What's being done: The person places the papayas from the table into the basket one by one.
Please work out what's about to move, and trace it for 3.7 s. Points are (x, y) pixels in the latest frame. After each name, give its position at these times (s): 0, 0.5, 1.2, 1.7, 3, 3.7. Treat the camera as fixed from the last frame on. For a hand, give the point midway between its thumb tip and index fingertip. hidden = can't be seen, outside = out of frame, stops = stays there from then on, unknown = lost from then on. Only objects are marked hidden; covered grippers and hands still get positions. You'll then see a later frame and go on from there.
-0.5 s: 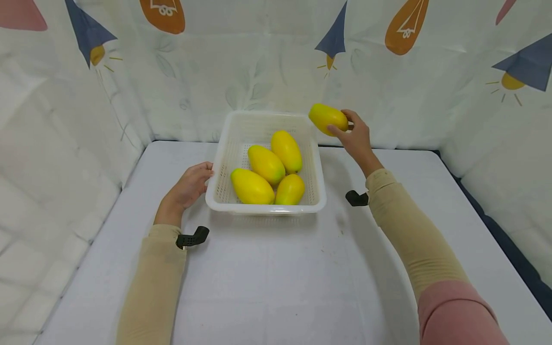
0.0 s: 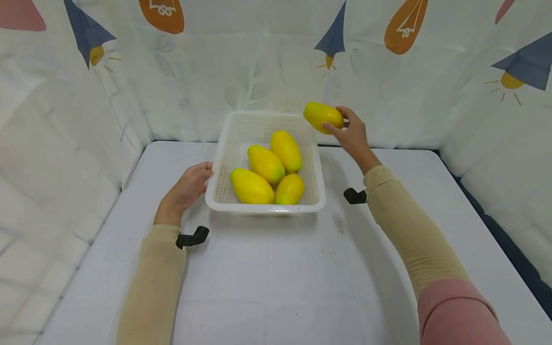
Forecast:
yellow papaya: (323, 118) (317, 118) (304, 122) (296, 125) (275, 140) (258, 142)
right hand: (323, 113) (316, 113) (303, 116) (294, 119) (281, 132) (276, 133)

